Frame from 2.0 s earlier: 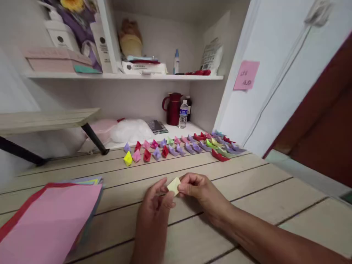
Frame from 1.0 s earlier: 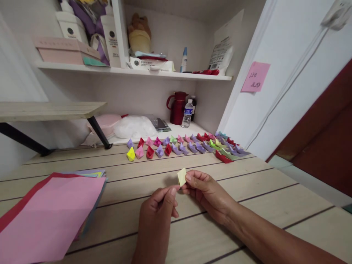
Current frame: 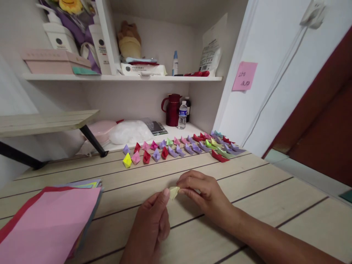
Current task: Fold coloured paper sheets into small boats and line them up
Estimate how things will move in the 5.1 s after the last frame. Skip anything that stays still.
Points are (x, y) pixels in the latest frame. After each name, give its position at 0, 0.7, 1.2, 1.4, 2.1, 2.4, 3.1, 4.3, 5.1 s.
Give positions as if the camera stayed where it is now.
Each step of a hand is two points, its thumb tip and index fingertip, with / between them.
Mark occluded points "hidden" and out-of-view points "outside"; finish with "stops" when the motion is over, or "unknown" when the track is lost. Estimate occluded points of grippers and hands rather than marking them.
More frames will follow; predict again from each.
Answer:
pale yellow folded paper: (174, 192) (174, 189) (176, 190) (178, 188) (176, 201) stops
left hand: (171, 189)/(166, 217) (175, 194)/(170, 207) (178, 194)/(174, 202) (167, 192)/(162, 194) (174, 202)/(173, 201) (172, 201)/(171, 203) (177, 200)/(176, 198) (171, 204)/(173, 209) (173, 204)/(176, 209)
right hand: (180, 190)/(176, 195) (174, 202)/(171, 182) (177, 192)/(183, 197) (180, 189)/(182, 195) (180, 201)/(175, 196) (179, 200)/(179, 201) (176, 195)/(180, 199) (176, 203)/(171, 194) (178, 204)/(169, 193)

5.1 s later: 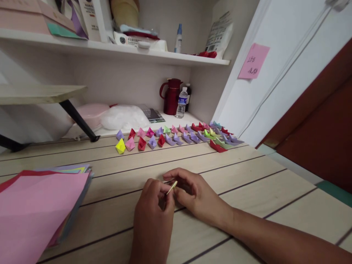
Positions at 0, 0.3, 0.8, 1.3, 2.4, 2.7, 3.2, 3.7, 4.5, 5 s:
pale yellow folded paper: (172, 188) (172, 188) (175, 187) (176, 172) (169, 182) (166, 178) (168, 176) (169, 177) (167, 175) (174, 182)
left hand: (168, 192)/(171, 197) (166, 193)/(169, 197) (169, 193)/(171, 196) (163, 185)/(155, 178) (173, 181)/(171, 190) (167, 182)/(162, 205) (169, 183)/(165, 182) (166, 180)/(168, 178) (168, 181)/(166, 180) (172, 184)/(172, 186)
right hand: (173, 192)/(165, 180) (174, 192)/(164, 180) (179, 193)/(164, 183) (173, 173)/(170, 167) (176, 187)/(160, 177) (174, 189)/(166, 163) (170, 191)/(167, 164) (169, 198)/(169, 173) (170, 198)/(170, 160) (170, 199)/(164, 171)

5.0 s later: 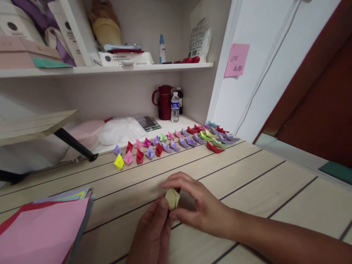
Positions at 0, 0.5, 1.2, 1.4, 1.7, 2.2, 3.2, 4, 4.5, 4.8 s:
left hand: (170, 201)/(172, 201) (169, 199)/(170, 201) (169, 200)/(167, 198) (170, 201)/(167, 200) (170, 200)/(169, 199) (170, 201)/(168, 198) (173, 202)/(171, 201) (171, 202)/(168, 202) (172, 202)/(167, 199) (175, 202)/(170, 193)
right hand: (170, 216)/(160, 189) (176, 205)/(162, 185) (179, 207)/(163, 186) (180, 206)/(163, 186) (180, 204)/(163, 187) (179, 204)/(165, 191) (178, 199)/(164, 192) (171, 205)/(164, 194) (172, 202)/(164, 190) (171, 201)/(166, 192)

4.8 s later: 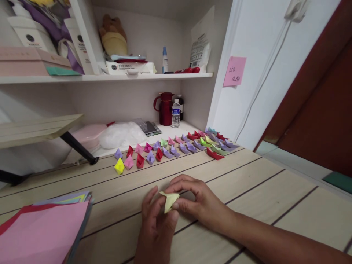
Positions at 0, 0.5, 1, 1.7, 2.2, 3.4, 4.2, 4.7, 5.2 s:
left hand: (175, 207)/(170, 199) (170, 208)/(168, 204) (168, 206)/(164, 203) (167, 205)/(163, 204) (166, 202)/(166, 198) (168, 204)/(167, 203) (168, 203)/(168, 204) (163, 201)/(168, 203) (163, 200)/(156, 194)
right hand: (171, 206)/(166, 196) (169, 204)/(165, 195) (169, 208)/(166, 195) (171, 210)/(166, 206) (172, 212)/(166, 195) (179, 205)/(168, 196) (174, 201)/(172, 201) (173, 195)/(177, 194) (175, 194)/(177, 199)

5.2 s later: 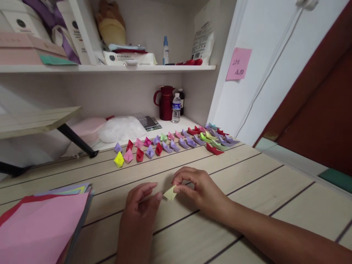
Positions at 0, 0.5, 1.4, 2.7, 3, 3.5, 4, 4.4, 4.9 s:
pale yellow folded paper: (170, 194) (168, 202) (167, 206) (171, 197) (171, 199) (170, 202) (168, 201) (169, 199) (172, 203)
left hand: (161, 192)/(155, 187) (169, 205)/(170, 200) (162, 209)/(167, 208) (167, 208)/(167, 197) (164, 207)/(168, 208) (162, 206)/(167, 209) (161, 207)/(166, 211) (163, 205)/(167, 207) (164, 205)/(168, 209)
right hand: (173, 187)/(175, 192) (170, 198)/(172, 200) (168, 204)/(171, 208) (180, 204)/(162, 188) (179, 199)/(164, 192) (173, 208)/(157, 188) (175, 207)/(159, 186) (174, 202)/(169, 201) (179, 202)/(172, 199)

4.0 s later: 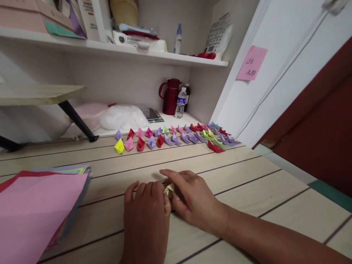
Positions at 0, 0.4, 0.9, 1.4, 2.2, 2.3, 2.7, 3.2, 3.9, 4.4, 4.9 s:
left hand: (161, 194)/(165, 198) (162, 193)/(167, 195) (163, 193)/(168, 197) (162, 191)/(167, 193) (164, 194)/(169, 198) (164, 196)/(168, 197) (161, 198)/(165, 202) (164, 193)/(166, 188) (163, 193)/(168, 192) (162, 195)/(165, 199) (161, 194)/(165, 200)
right hand: (174, 196)/(160, 174) (174, 191)/(169, 189) (179, 192)/(173, 187) (179, 192)/(172, 190) (178, 190)/(170, 191) (177, 190)/(171, 190) (175, 190)/(170, 195) (173, 189)/(170, 190) (173, 190)/(171, 190) (174, 189)/(171, 192) (173, 190)/(171, 194)

